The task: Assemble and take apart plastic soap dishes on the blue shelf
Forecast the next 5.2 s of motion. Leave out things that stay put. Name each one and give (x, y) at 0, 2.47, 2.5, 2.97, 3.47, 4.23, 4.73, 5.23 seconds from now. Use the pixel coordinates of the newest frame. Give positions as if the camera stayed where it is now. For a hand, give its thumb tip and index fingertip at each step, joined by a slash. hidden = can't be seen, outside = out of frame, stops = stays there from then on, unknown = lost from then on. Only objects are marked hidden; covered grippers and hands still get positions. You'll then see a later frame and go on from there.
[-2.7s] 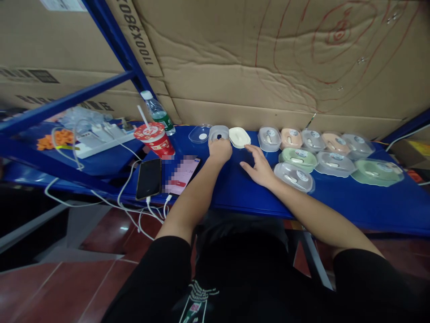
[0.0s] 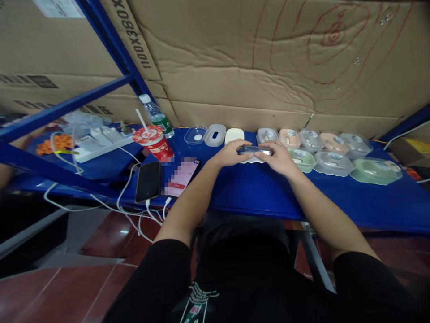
clear soap dish lid: (255, 150) (195, 133) stops
gray soap dish shell: (255, 154) (254, 146) (255, 144) (251, 145) (212, 126) (215, 132) stops
cream soap dish tray: (253, 161) (251, 164) (251, 164) (251, 164) (250, 163) (250, 148) (254, 135) (246, 136)
left hand: (252, 156)/(254, 146) (239, 133)/(244, 129) (239, 133)/(244, 129) (239, 139)/(243, 135) (214, 124)/(205, 118) (232, 137)/(236, 128) (232, 137)/(231, 145) unknown
right hand: (254, 155)/(257, 146) (248, 158)/(254, 142) (249, 156)/(255, 142) (259, 146)/(257, 139) (247, 161)/(250, 142) (249, 156)/(250, 151) (274, 134)/(273, 124) (253, 150)/(254, 140)

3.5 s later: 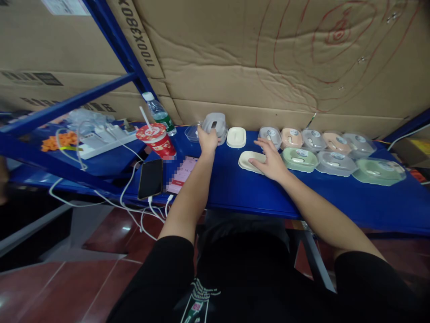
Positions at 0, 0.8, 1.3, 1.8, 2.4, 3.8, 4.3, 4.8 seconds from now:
cream soap dish tray: (252, 161) (253, 147) (257, 134) (248, 134) (240, 135) stops
clear soap dish lid: (270, 135) (270, 135) (270, 135) (270, 135) (270, 136) (258, 144) (258, 135) (265, 122)
gray soap dish shell: (270, 139) (270, 139) (270, 139) (270, 139) (269, 140) (258, 151) stops
left hand: (217, 123)/(207, 117) (234, 136)/(238, 126) (235, 136)/(233, 144) unknown
right hand: (249, 160)/(252, 141) (251, 155)/(252, 150) (277, 133)/(276, 123) (255, 149)/(257, 139) (256, 159)/(264, 139) (263, 147)/(259, 140) (265, 141)/(264, 139) (266, 140)/(264, 133)

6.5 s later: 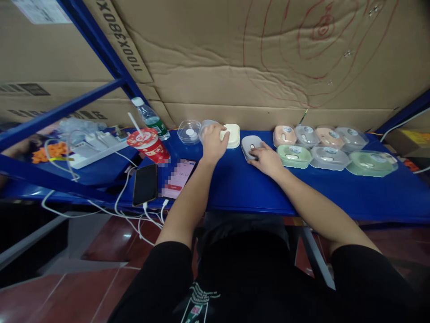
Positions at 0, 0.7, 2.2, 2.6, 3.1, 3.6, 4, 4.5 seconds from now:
gray soap dish shell: (252, 148) (256, 129) (249, 127) (209, 117) (211, 125) stops
cream soap dish tray: hidden (251, 130) (231, 132) stops
clear soap dish lid: (294, 153) (294, 153) (294, 153) (300, 155) (254, 153) (252, 153) (263, 129) (265, 133)
green soap dish shell: (294, 158) (294, 158) (294, 158) (301, 159) (253, 157) (251, 158) (257, 162) (257, 162)
left hand: (226, 134)/(226, 131) (255, 148)/(253, 150) (253, 145)/(252, 142) (212, 133)/(216, 127) (214, 137)/(215, 133) (217, 138)/(208, 129) (228, 135)/(224, 127) (260, 155)/(263, 151)
right hand: (249, 161)/(247, 154) (257, 139)/(255, 135) (256, 141)/(249, 135) (252, 154)/(259, 140) (247, 166)/(249, 143) (248, 164)/(250, 144) (266, 134)/(262, 126) (278, 129)/(269, 119)

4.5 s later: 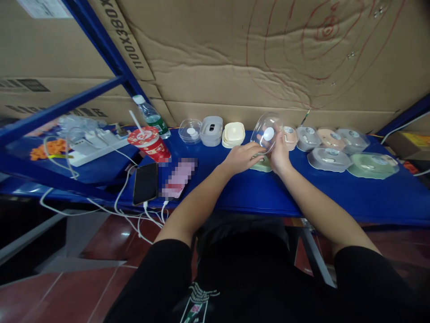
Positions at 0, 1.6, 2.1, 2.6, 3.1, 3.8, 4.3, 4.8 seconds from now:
clear soap dish lid: (267, 134) (189, 130) stops
green soap dish shell: (262, 165) hidden (276, 135) (280, 135) (274, 136) (184, 120) (186, 121) (189, 122)
cream soap dish tray: hidden hidden (271, 132) (238, 125) (234, 130) stops
clear soap dish lid: (290, 135) (290, 135) (290, 135) (290, 135) (290, 135) (290, 135) (288, 136) (281, 138)
peach soap dish shell: (290, 139) (290, 139) (290, 139) (290, 139) (290, 139) (290, 139) (286, 140) (279, 141)
left hand: (262, 156)/(265, 152) (257, 149)/(250, 143) (264, 154)/(258, 151) (243, 136)/(242, 136) (265, 157)/(263, 149) (198, 126)/(192, 122) (196, 129)/(187, 124) (187, 132)/(176, 123)

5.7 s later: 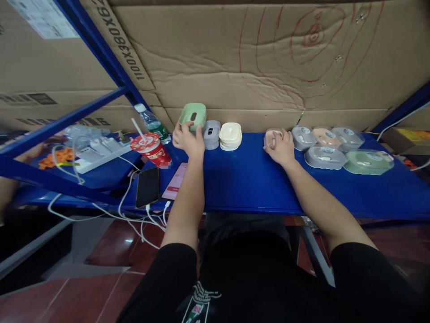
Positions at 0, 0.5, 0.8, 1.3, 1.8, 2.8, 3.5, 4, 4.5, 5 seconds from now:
green soap dish shell: (193, 117) (209, 126) stops
clear soap dish lid: (274, 138) (275, 137) (272, 124) (226, 104) (185, 133) stops
peach soap dish shell: (273, 142) (272, 143) (270, 142) (270, 142) (272, 140) (257, 134) (277, 123) (259, 125) (216, 104) (206, 122)
cream soap dish tray: hidden hidden hidden hidden hidden (251, 133) (233, 116) (230, 129) stops
clear soap dish lid: (304, 135) (304, 135) (304, 135) (304, 135) (304, 135) (304, 135) (304, 135) (304, 135) (308, 136) (281, 138)
gray soap dish shell: (304, 140) (304, 140) (304, 140) (304, 140) (304, 140) (304, 140) (304, 140) (304, 140) (309, 141) (280, 141)
left hand: (198, 128)/(192, 124) (215, 134)/(202, 127) (237, 137)/(231, 126) (222, 129)/(219, 126) (192, 135)/(177, 128) (259, 153)/(257, 147) (237, 137)/(237, 137) (254, 147)/(251, 138) (218, 129)/(220, 124) (210, 128)/(208, 121)
right hand: (264, 148)/(273, 133) (265, 144)/(275, 132) (273, 128)/(272, 121) (273, 127)/(274, 123) (259, 150)/(266, 140) (264, 136)/(262, 139) (285, 123)/(284, 130) (264, 135)/(267, 139) (275, 136)/(287, 126) (266, 147)/(274, 134)

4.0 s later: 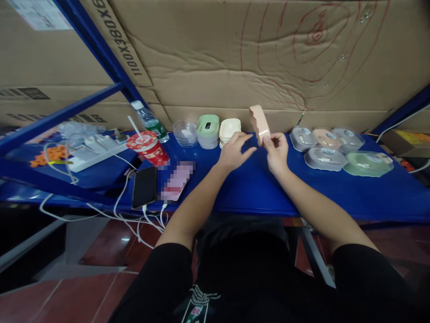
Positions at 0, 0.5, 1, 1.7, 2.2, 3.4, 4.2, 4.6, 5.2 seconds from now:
peach soap dish shell: (259, 125) (215, 102) (205, 121) (209, 121) stops
clear soap dish lid: (303, 136) (308, 137) (281, 138) (255, 131) (177, 105) (185, 130) stops
gray soap dish shell: (303, 141) (309, 141) (280, 142) (281, 148) (269, 145) (265, 136) (274, 133) (265, 131) (201, 103)
cream soap dish tray: hidden hidden hidden hidden hidden (259, 135) (230, 121) (230, 127) (230, 127)
left hand: (253, 147)/(251, 138) (217, 128)/(220, 123) (210, 127)/(207, 119) (263, 155)/(265, 146) (188, 129)/(189, 121) (263, 156)/(258, 150) (230, 137)/(231, 135) (262, 155)/(260, 149) (206, 125)/(205, 118)
right hand: (265, 135)/(267, 139) (275, 136)/(287, 126) (266, 147)/(274, 134) (269, 138)/(264, 123) (262, 141)/(269, 130) (271, 131)/(267, 126) (282, 126)/(274, 128) (263, 133)/(262, 123) (278, 140)/(289, 131)

